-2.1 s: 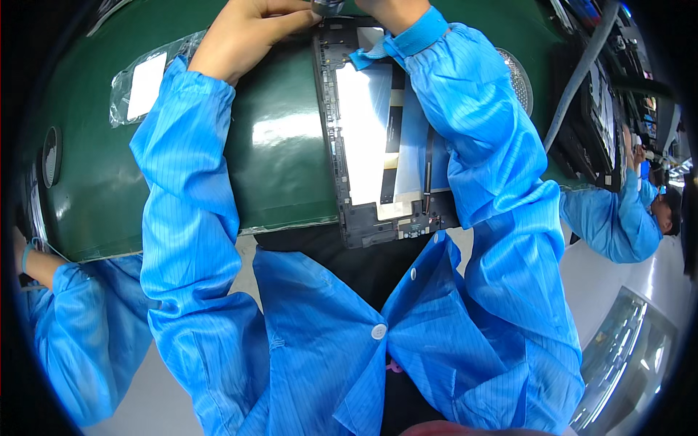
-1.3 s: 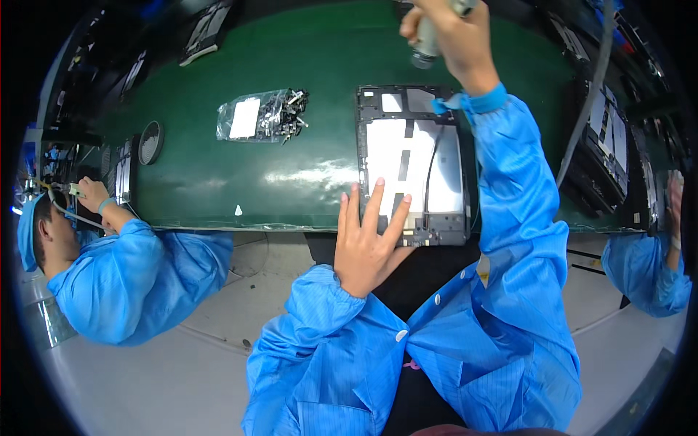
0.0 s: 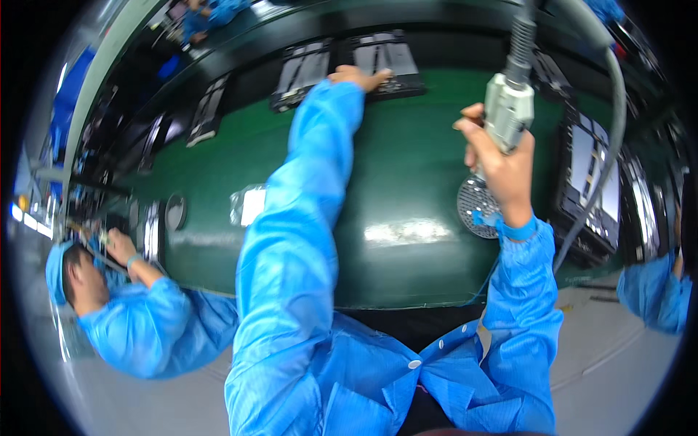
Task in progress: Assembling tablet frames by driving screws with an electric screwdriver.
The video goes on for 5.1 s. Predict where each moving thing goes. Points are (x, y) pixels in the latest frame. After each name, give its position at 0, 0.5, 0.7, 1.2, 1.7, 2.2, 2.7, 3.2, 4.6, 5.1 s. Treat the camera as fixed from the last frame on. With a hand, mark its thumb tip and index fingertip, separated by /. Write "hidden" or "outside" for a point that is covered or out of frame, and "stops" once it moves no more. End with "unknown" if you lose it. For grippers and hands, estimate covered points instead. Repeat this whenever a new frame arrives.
pale green electric screwdriver: (506, 114) (522, 110) (576, 135) (562, 158) (521, 186) (501, 206) (486, 203) (485, 204) (383, 201) (367, 197)
black tablet frame with silver panel: (385, 63) (393, 80) (373, 155) (410, 270) stops
small thin black flex part: hidden hidden hidden (308, 209) (305, 196) (367, 152) (367, 156) (373, 155) (379, 191) (378, 189)
left hand: (387, 75)/(337, 71) (358, 61)/(329, 52) (330, 142)/(309, 110) (372, 290)/(361, 258) (297, 191)/(291, 185) (350, 156)/(349, 143) (356, 160)/(354, 145) (357, 160)/(354, 144) (368, 189)/(372, 181) (367, 186)/(369, 182)
right hand: (467, 124)/(467, 118) (488, 119)/(480, 98) (544, 118)/(538, 106) (534, 147)/(528, 124) (515, 138)/(511, 138) (495, 167)/(482, 173) (485, 157)/(474, 156) (489, 155)/(474, 161) (363, 142)/(357, 151) (345, 141)/(341, 147)

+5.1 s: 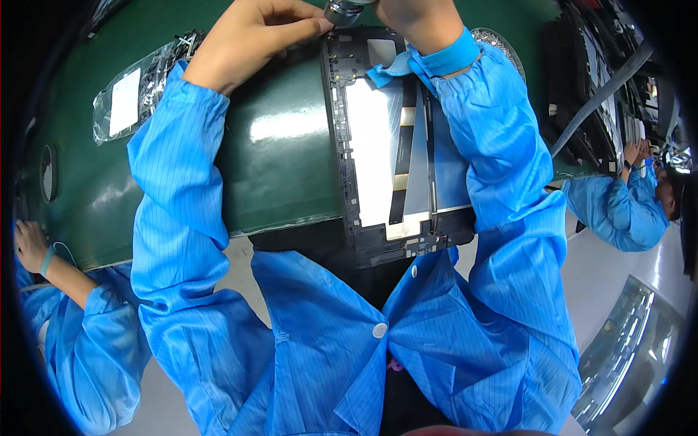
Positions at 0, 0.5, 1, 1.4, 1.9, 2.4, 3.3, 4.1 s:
pale green electric screwdriver: (346, 9) (344, 19) (341, 9) (348, 1) outside outside outside outside
left hand: (310, 29)/(310, 27) (324, 25)/(328, 24) (305, 27)/(306, 25) (316, 31)/(317, 27) (315, 36)/(314, 39) (316, 27)/(316, 26) stops

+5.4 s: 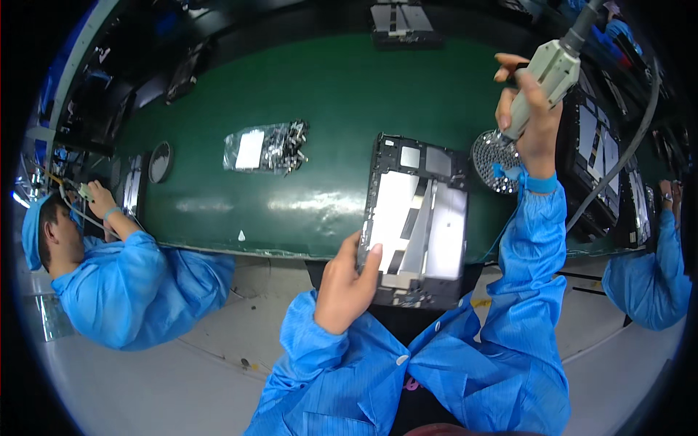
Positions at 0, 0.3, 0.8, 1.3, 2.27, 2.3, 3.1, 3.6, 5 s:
pale green electric screwdriver: (542, 85) (557, 84) (557, 96) (537, 81) (545, 98) (546, 99) (520, 151) (575, 150) (511, 161)
black tablet frame with silver panel: (417, 221) (346, 55) (324, 20) (177, 101) (177, 101) (177, 101) hidden hidden hidden
black tablet frame with silver panel: (404, 24) (404, 24) (404, 24) (395, 24) (408, 203) stops
small thin black flex part: hidden hidden hidden hidden (341, 137) (341, 137) (335, 94) (346, 95) (345, 84)
left hand: (380, 251)/(366, 236) (278, 75)/(285, 79) (293, 31)/(279, 30) (377, 26)/(355, 29) (346, 166)/(335, 148) (343, 152)/(331, 136) (332, 99)/(329, 90) (339, 94)/(335, 87) (337, 95)/(335, 81)
right hand: (532, 72)/(500, 60) (525, 75)/(520, 67) (528, 86)/(524, 80) (522, 82)/(518, 79) (514, 84)/(509, 88) (516, 84)/(510, 87) (516, 114)/(506, 110) (578, 115)/(566, 100) (513, 128)/(500, 120)

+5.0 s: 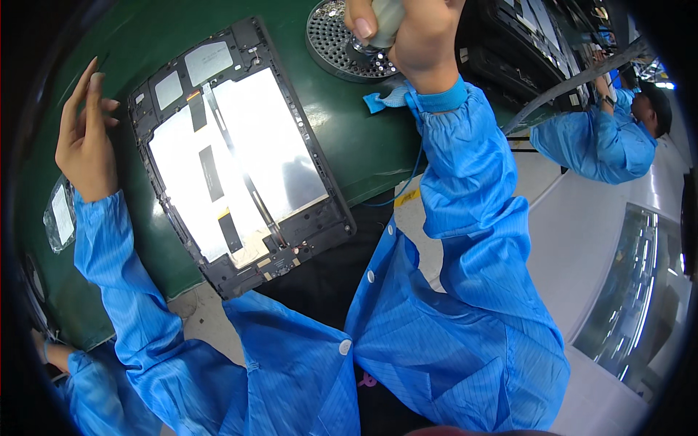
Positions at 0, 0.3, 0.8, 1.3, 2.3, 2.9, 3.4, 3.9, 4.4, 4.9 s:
pale green electric screwdriver: (382, 22) (386, 17) outside (111, 63) (120, 94) (103, 43) (105, 74) (109, 85) stops
small thin black flex part: (104, 61) (102, 66) (114, 65) (159, 70) hidden hidden hidden hidden hidden hidden
left hand: (98, 82)/(95, 66) (98, 82)/(94, 68) (106, 85)/(110, 70) (143, 82)/(151, 74) (144, 84)/(152, 83) (146, 91)/(156, 84) stops

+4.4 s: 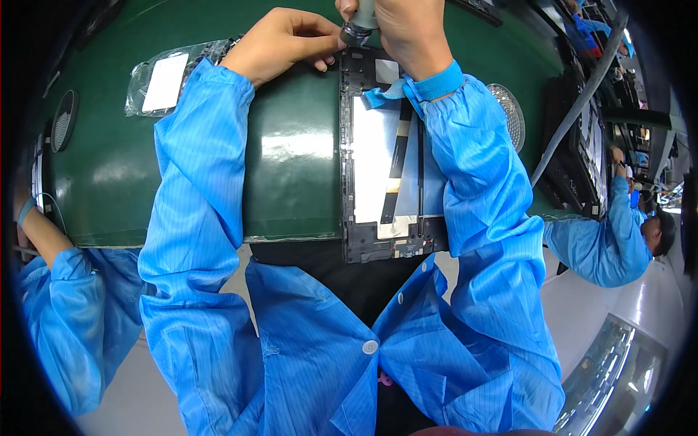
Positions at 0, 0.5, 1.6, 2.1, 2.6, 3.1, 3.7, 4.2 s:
pale green electric screwdriver: (361, 20) (362, 14) (580, 51) (600, 92) (598, 90) (590, 103) (584, 96) (552, 115)
black tablet frame with silver panel: (395, 156) (395, 156) (422, 60) outside hidden hidden hidden hidden
black tablet frame with silver panel: hidden hidden outside outside outside (427, 107) (414, 178) (414, 178)
left hand: (329, 43)/(332, 43) (339, 45)/(339, 43) (303, 70)/(285, 73) outside outside (350, 114)/(302, 76) (235, 33)/(232, 28) outside
right hand: outside outside (559, 31)/(545, 17) (579, 68)/(580, 63) (578, 66)/(572, 53) (572, 81)/(564, 66) (557, 75)/(551, 62) (561, 77)/(559, 69)

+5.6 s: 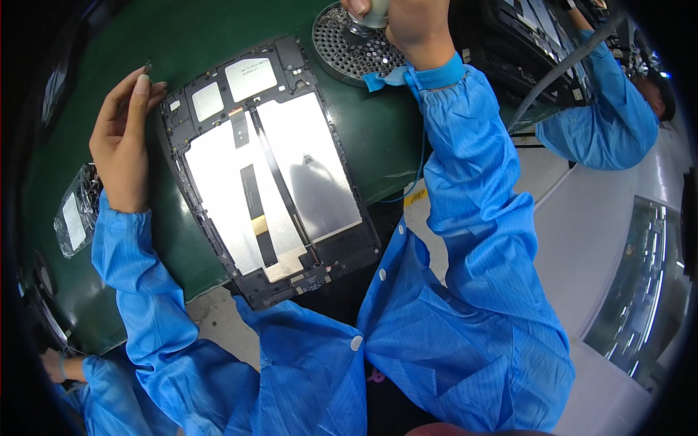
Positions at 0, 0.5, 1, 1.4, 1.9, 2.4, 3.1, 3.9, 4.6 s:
pale green electric screwdriver: (371, 15) (374, 11) outside outside (146, 86) (148, 107) (149, 132) (163, 110) (158, 120)
small thin black flex part: (148, 66) (160, 66) (154, 85) (179, 95) (201, 89) (197, 93) hidden hidden hidden
left hand: (141, 86)/(144, 70) (152, 87)/(156, 74) (139, 104)/(148, 89) (161, 111)/(167, 105) (185, 104)/(185, 100) (177, 106)/(183, 97) (173, 113)/(178, 104) (186, 118)/(182, 96) (184, 119)/(184, 101)

